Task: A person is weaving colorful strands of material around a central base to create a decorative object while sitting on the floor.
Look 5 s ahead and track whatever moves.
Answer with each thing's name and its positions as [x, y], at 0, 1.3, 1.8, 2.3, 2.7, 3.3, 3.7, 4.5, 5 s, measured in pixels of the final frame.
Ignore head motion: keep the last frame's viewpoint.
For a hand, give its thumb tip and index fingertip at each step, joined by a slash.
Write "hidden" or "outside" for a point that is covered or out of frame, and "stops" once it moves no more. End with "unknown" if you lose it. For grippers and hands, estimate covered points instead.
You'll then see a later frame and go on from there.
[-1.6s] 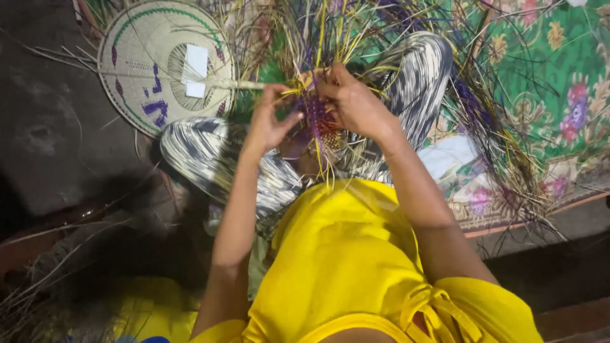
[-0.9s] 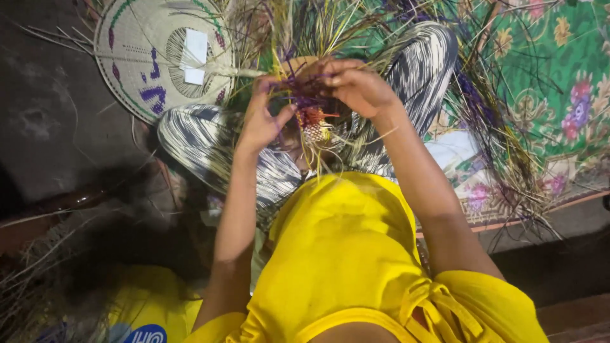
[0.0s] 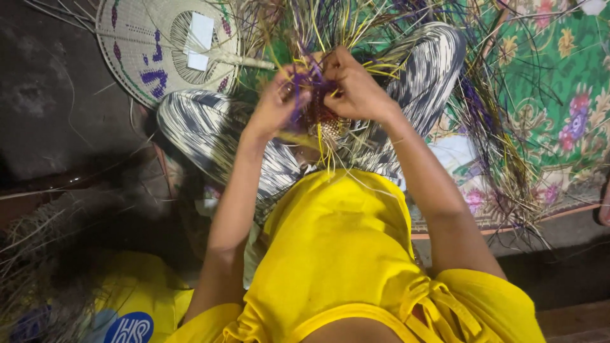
colorful straw weaving on a tan base: [322, 99] [323, 98] [321, 97] [321, 97] [315, 99] [302, 106] [309, 110] [309, 106] [310, 105]
left hand: [311, 94]/[308, 74] [302, 90]/[289, 65] [312, 105]/[272, 80] [312, 105]/[275, 80] [311, 105]/[293, 76] [309, 84]/[304, 82] [300, 95]/[294, 88] [330, 120]/[302, 114] [328, 121]/[300, 110]
right hand: [332, 97]/[333, 98] [333, 100]/[329, 95] [323, 96]/[329, 95] [329, 89]/[329, 94] [412, 37]/[418, 12] [307, 100]/[305, 96] [314, 101]/[315, 93] [314, 107]/[317, 98] [346, 91]/[341, 88]

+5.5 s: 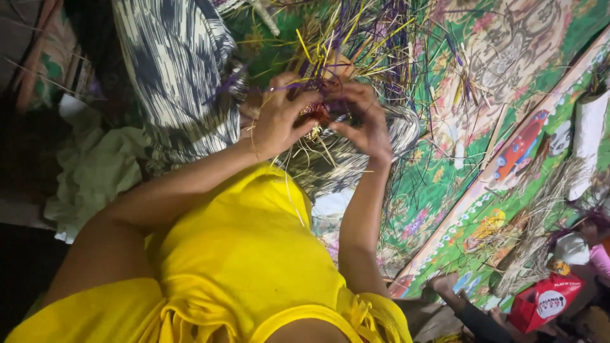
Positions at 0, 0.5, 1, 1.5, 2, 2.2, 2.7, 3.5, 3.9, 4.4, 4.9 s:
left hand: [316, 120]/[316, 102] [323, 107]/[337, 89] [321, 105]/[326, 99] [326, 104]/[326, 97] [310, 109]/[319, 91] [307, 106]/[307, 68] [310, 110]/[297, 72] [317, 104]/[337, 86] [332, 76]/[332, 73] [315, 113]/[329, 101] [331, 81]/[327, 80]
right hand: [318, 121]/[338, 92] [352, 128]/[357, 88] [329, 108]/[332, 100] [332, 108]/[337, 98] [325, 102]/[328, 104] [331, 103]/[328, 104] [370, 124]/[362, 123] [380, 106]/[370, 111] [329, 119]/[329, 105] [368, 127]/[363, 115] [353, 111]/[354, 96]

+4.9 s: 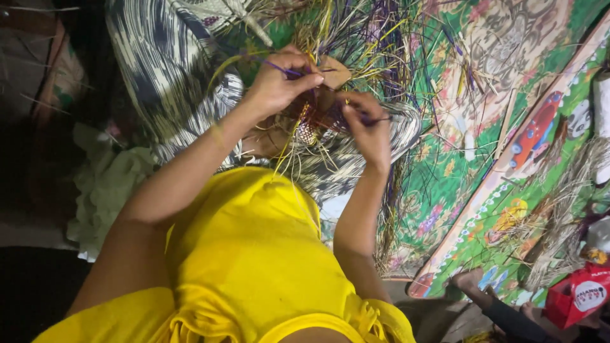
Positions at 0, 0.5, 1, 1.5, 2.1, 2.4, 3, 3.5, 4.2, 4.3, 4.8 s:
colorful straw weaving on a tan base: [315, 107] [319, 107] [319, 105] [317, 108] [311, 111] [311, 108] [317, 107] [314, 111] [322, 108] [326, 108] [331, 112]
left hand: [321, 82]/[318, 81] [300, 95]/[271, 57] [331, 119]/[307, 88] [317, 124]/[302, 99] [314, 124]/[300, 105] [313, 125]/[298, 104] [315, 128]/[302, 104] [312, 127]/[301, 98] [311, 103]/[314, 90] [311, 104]/[313, 94] [316, 105]/[317, 96]
right hand: [347, 109]/[346, 94] [413, 108]/[432, 98] [349, 103]/[346, 96] [326, 117]/[329, 109] [325, 118]/[324, 121] [335, 125]/[335, 130] [381, 144]/[377, 148] [465, 88]/[474, 74] [330, 97]/[329, 98] [345, 92]/[341, 96] [341, 100]/[335, 105]

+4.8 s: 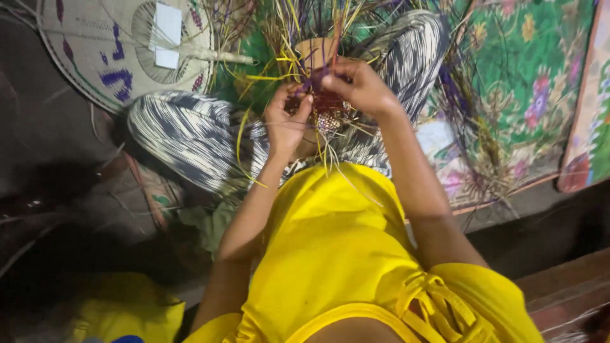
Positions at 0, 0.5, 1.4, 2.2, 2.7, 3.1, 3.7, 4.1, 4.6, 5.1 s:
colorful straw weaving on a tan base: [324, 95] [335, 94] [330, 97] [330, 95] [330, 96] [326, 97] [334, 97] [342, 98] stops
left hand: [308, 98]/[304, 90] [318, 99]/[301, 83] [309, 89]/[305, 79] [318, 83]/[317, 78] [321, 91]/[320, 88] [318, 89]/[318, 85] [318, 95]/[326, 88] [328, 94]/[324, 88] stops
right hand: [322, 81]/[322, 88] [327, 91]/[328, 88] [335, 75]/[334, 72] [344, 72]/[342, 70] [323, 94]/[328, 84] [323, 88]/[330, 85] [338, 101]/[334, 97] [372, 68]/[395, 52] [329, 119]/[332, 118] [336, 116]/[338, 116]

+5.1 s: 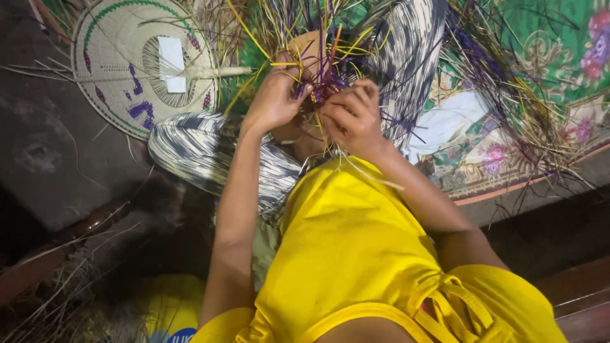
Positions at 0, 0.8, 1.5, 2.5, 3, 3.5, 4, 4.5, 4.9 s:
colorful straw weaving on a tan base: [324, 91] [318, 92] [321, 92] [309, 95] [308, 101] [301, 102] [285, 102] [284, 103] [267, 109]
left hand: [310, 90]/[309, 85] [308, 91]/[313, 83] [315, 93]/[310, 81] [300, 87]/[302, 87] [299, 94]/[293, 87] [300, 99]/[292, 98] [287, 97]/[281, 95] [293, 98]/[287, 89] [272, 111]/[270, 101]
right hand: [322, 110]/[323, 111] [324, 91]/[325, 79] [314, 118]/[314, 119] [326, 87]/[317, 78] [335, 98]/[320, 89] [321, 95]/[308, 92] [300, 72]/[287, 65] [275, 89]/[280, 83] [267, 99]/[263, 99]

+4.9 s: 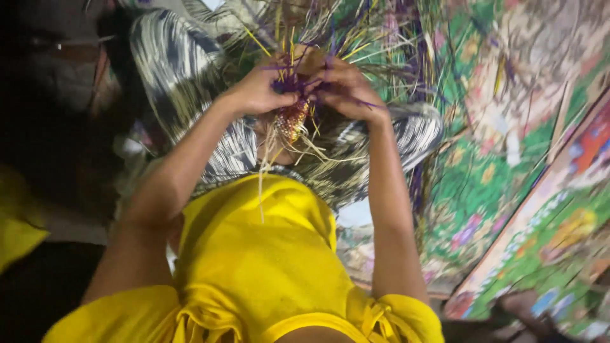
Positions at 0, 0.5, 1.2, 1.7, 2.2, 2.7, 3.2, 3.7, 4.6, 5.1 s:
colorful straw weaving on a tan base: [296, 100] [281, 96] [288, 101] [288, 101] [290, 100] [296, 104] [299, 107] [299, 106] [297, 107] [292, 101]
left hand: [297, 104]/[299, 95] [288, 104]/[286, 93] [294, 107]/[301, 63] [304, 109]/[285, 82] [298, 101]/[299, 90] [302, 104]/[291, 87] [302, 108]/[306, 91] [306, 107]/[306, 83] [309, 94]/[314, 95] [297, 98]/[297, 70]
right hand: [309, 94]/[305, 91] [300, 95]/[294, 78] [301, 104]/[297, 89] [311, 86]/[307, 73] [307, 89]/[308, 80] [325, 113]/[323, 108] [307, 109]/[316, 86] [340, 118]/[322, 108] [307, 114]/[311, 109] [304, 149]/[290, 146]

